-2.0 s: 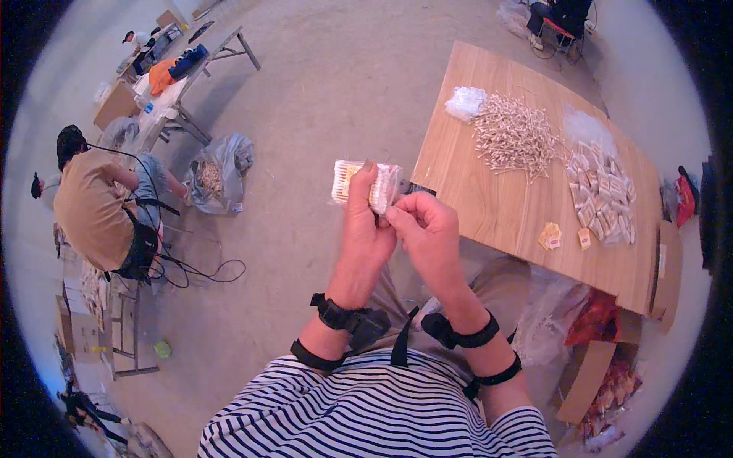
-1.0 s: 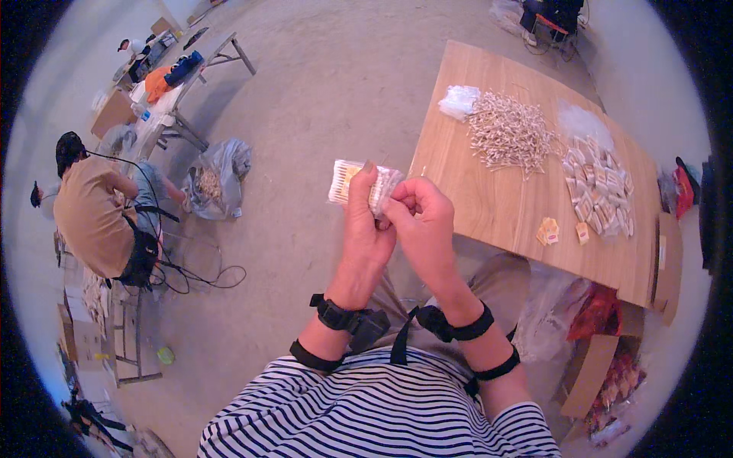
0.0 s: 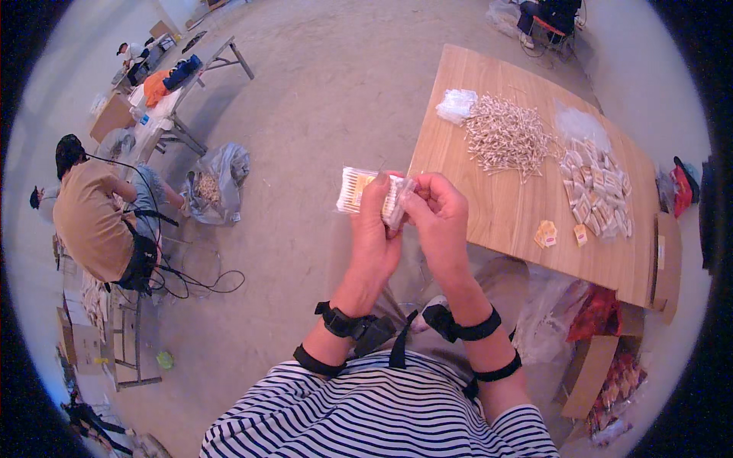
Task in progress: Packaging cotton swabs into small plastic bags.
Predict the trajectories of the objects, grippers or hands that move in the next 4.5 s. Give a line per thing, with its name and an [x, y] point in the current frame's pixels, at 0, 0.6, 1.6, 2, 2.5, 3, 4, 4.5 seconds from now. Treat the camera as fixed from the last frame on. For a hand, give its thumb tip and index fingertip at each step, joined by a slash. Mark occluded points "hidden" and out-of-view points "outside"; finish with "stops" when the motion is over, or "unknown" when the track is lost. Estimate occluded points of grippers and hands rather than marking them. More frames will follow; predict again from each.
filled cotton swab packet with yellow label: [373, 195] [376, 197] [371, 193] [419, 208] [416, 223] [425, 233] stops
left hand: [376, 177]/[392, 177] [380, 180]/[399, 179] [363, 177]/[393, 173] [392, 191]/[381, 150] [411, 215]/[414, 192] [417, 227]/[421, 209] [426, 232]/[432, 221] [415, 228]/[416, 221]
right hand: [404, 192]/[405, 189] [410, 188]/[408, 193] [401, 195]/[403, 201] [425, 209]/[433, 209] [426, 222]/[430, 220] [430, 236]/[439, 234] [436, 234]/[446, 233] [442, 235]/[451, 234]

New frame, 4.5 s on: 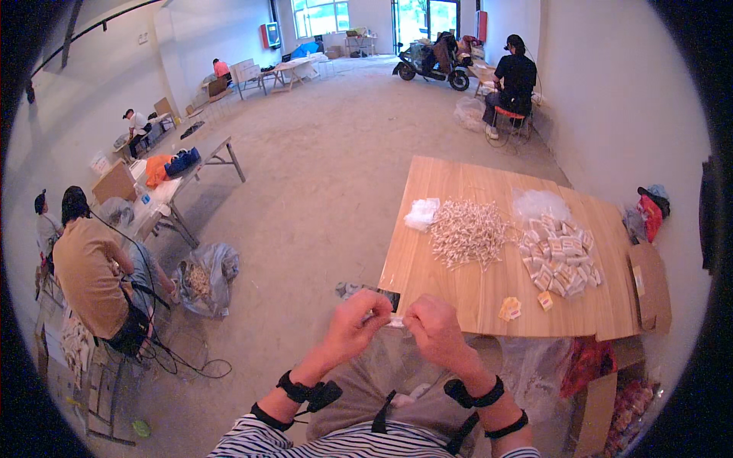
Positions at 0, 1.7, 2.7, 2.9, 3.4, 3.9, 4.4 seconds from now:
filled cotton swab packet with yellow label: [395, 322] [398, 337] [393, 336] [393, 333] [392, 340] [398, 335] [378, 379]
left hand: [384, 317]/[384, 311] [393, 328]/[386, 314] [388, 321]/[382, 303] [385, 320]/[379, 300] [386, 323]/[381, 301] [399, 343]/[397, 320] [380, 385]/[381, 369]
right hand: [406, 320]/[414, 319] [401, 333]/[408, 331] [410, 326]/[415, 325] [411, 324]/[417, 325] [410, 325]/[415, 325] [417, 320]/[422, 322] [375, 368]/[395, 375]

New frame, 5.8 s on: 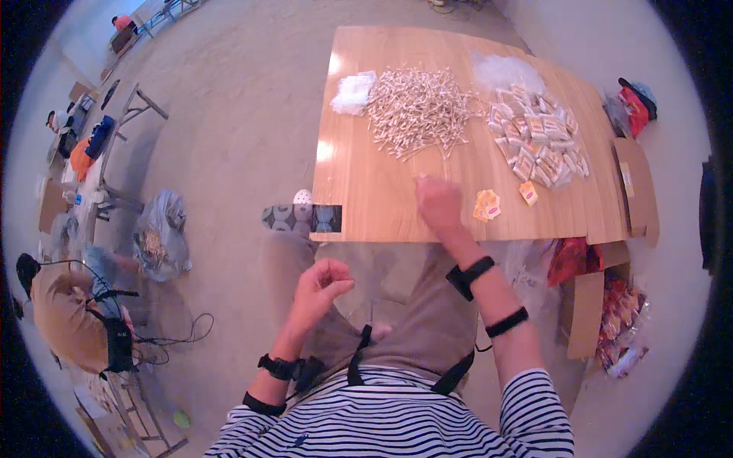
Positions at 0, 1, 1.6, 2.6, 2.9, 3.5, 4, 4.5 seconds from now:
filled cotton swab packet with yellow label: hidden [405, 219] [402, 249] hidden hidden [582, 161] [564, 170] hidden
left hand: [350, 286]/[346, 276] [390, 259]/[379, 215] [382, 255]/[389, 249] [360, 264]/[361, 259] [364, 264]/[363, 259] [382, 263]/[382, 259] [359, 247]/[358, 244] [355, 248]/[352, 242]
right hand: [421, 181]/[425, 187] [416, 189]/[407, 209] [409, 214]/[423, 229] [431, 187]/[434, 193] [430, 187]/[431, 193] [573, 152]/[570, 168] [529, 195]/[536, 201] [505, 203]/[510, 210]

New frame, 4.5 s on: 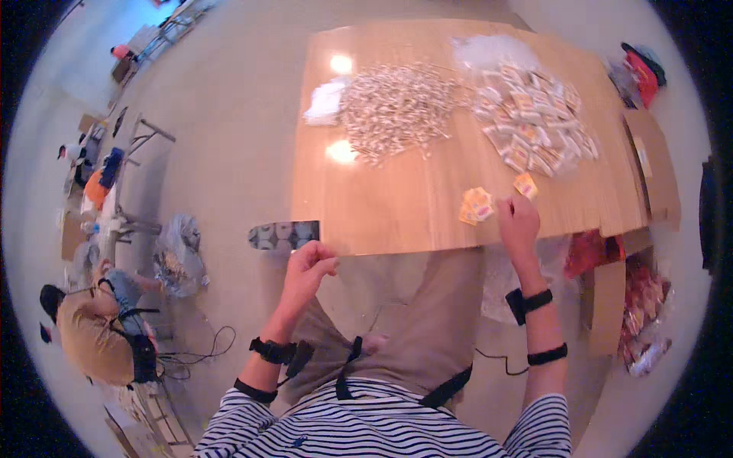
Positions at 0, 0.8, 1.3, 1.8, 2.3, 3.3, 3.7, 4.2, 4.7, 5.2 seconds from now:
empty clear plastic bag: hidden hidden [320, 102] [278, 167] [263, 286] [247, 277] [232, 265] [225, 242] [228, 238] [232, 238]
left hand: [335, 263]/[332, 257] [314, 121]/[319, 112] [324, 121]/[320, 116] [297, 161]/[296, 164] [270, 264]/[270, 260] [290, 282]/[287, 268] [258, 262]/[257, 264] [248, 232]/[247, 240] [251, 230]/[252, 239] [259, 234]/[257, 236]
right hand: [500, 200]/[507, 207] [447, 240]/[455, 246] [435, 241]/[443, 246] [401, 230]/[413, 213] [310, 256]/[316, 259] [279, 270]/[290, 267] [309, 237]/[318, 239] [321, 239]/[332, 239] stops

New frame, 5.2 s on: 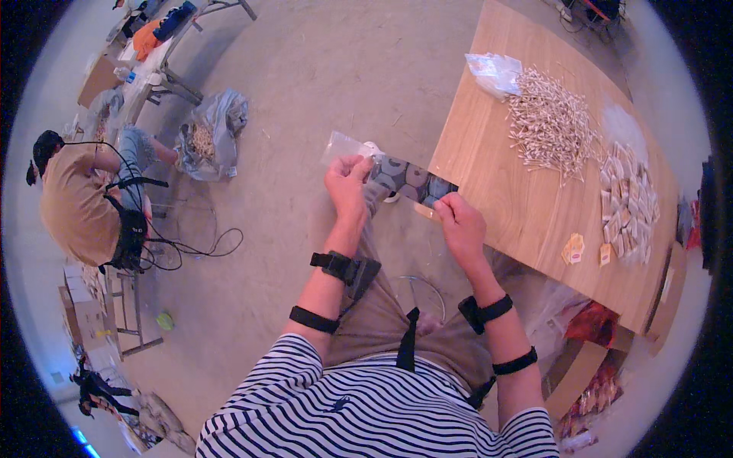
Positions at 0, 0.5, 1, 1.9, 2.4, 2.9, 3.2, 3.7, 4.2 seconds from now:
empty clear plastic bag: [350, 152] [372, 165] [394, 171] stops
left hand: [369, 160]/[363, 160] [396, 171]/[383, 161] [406, 176]/[399, 170] [413, 222]/[408, 215] [422, 226]/[419, 220] [423, 228]/[420, 223] [426, 230]/[423, 224] [427, 227]/[425, 219] [461, 227]/[459, 215]
right hand: [438, 202]/[442, 207] [435, 203]/[439, 204] [431, 204]/[435, 207] [565, 252]/[571, 238] [583, 248]/[607, 245] [585, 253]/[605, 256] [562, 249]/[588, 246] [570, 250]/[584, 245] [537, 167]/[541, 151]

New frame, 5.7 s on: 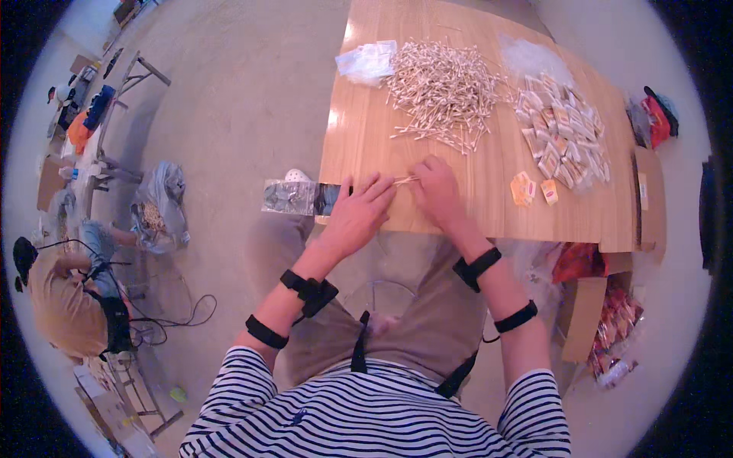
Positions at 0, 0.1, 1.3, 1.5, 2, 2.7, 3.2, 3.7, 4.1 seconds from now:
small bunch of cotton swabs: [404, 180] [406, 184] [399, 186] [398, 185] [406, 186] [391, 189] [390, 192] stops
single wooden cotton swab: hidden hidden hidden hidden hidden [430, 170] [430, 170] [431, 171] [413, 167]
left hand: [383, 216]/[392, 189] [382, 217]/[391, 190] [394, 252]/[399, 208] [394, 252]/[398, 209] [397, 236]/[399, 193] [395, 246]/[397, 202] [400, 253]/[400, 206] [406, 252]/[404, 190] [405, 252]/[405, 191]
right hand: [417, 177]/[418, 170] [416, 184]/[417, 180] [420, 189]/[418, 187] [419, 189]/[418, 187] [425, 186]/[423, 185] [422, 185]/[419, 182] [411, 193]/[413, 189] [433, 182]/[434, 177] [436, 155]/[434, 150]

